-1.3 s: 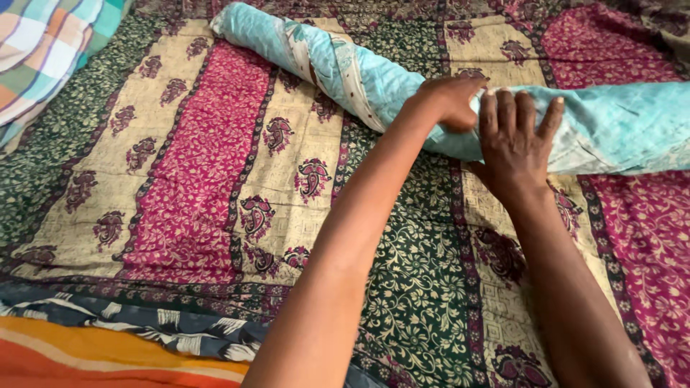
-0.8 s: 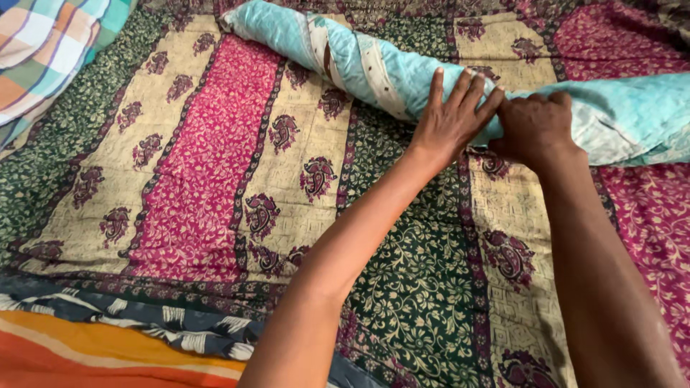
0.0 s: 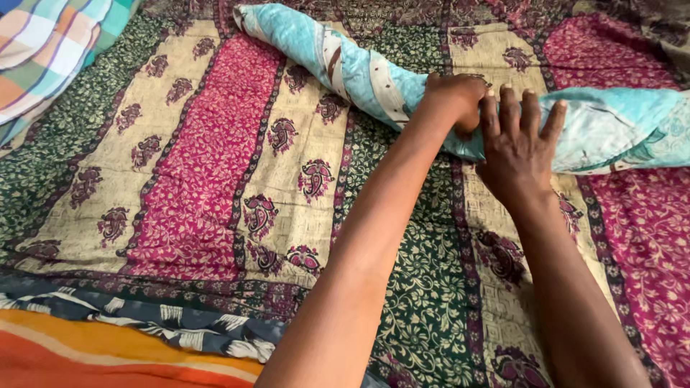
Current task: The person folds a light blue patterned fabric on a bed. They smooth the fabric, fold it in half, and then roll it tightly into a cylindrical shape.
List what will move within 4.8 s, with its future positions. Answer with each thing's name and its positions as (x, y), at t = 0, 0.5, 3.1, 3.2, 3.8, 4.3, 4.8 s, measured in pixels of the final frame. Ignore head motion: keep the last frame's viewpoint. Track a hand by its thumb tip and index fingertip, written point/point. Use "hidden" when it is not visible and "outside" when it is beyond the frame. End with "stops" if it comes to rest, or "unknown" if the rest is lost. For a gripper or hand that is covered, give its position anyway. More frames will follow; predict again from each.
rolled light blue patterned fabric: (472, 124) (481, 127) (542, 141) (550, 138) (518, 201) (526, 215) (532, 228)
left hand: (465, 129)/(477, 99) (464, 132)/(483, 95) (542, 155)/(526, 137) (545, 149)/(542, 117) (586, 230)/(579, 169) (549, 255)/(543, 185) (503, 215)/(464, 203)
right hand: (489, 162)/(491, 98) (478, 141)/(482, 104) (565, 143)/(556, 141) (566, 149)/(547, 143) (624, 239)/(571, 212) (551, 238)/(511, 214) (501, 231)/(469, 229)

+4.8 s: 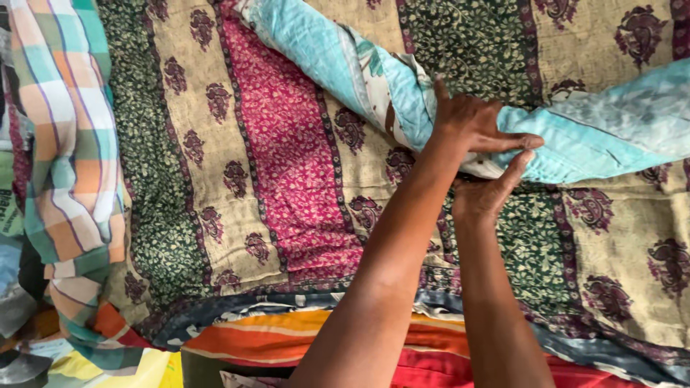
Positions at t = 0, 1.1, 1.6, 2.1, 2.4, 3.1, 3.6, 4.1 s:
rolled light blue patterned fabric: (561, 142) (475, 179) (483, 177) (471, 195) (459, 216) (459, 237) (437, 231) (443, 229)
left hand: (535, 146)/(495, 106) (413, 191)/(392, 199) (400, 202)/(370, 196) (373, 216)/(364, 211) (354, 240)/(341, 236) (277, 289)/(257, 276) (369, 272)/(351, 227) (419, 269)/(410, 210)
right hand: (533, 165)/(501, 135) (431, 211)/(419, 192) (399, 226)/(379, 212) (363, 234)/(351, 221) (345, 248)/(350, 241) (277, 301)/(271, 303) (341, 283)/(348, 283) (427, 266)/(440, 249)

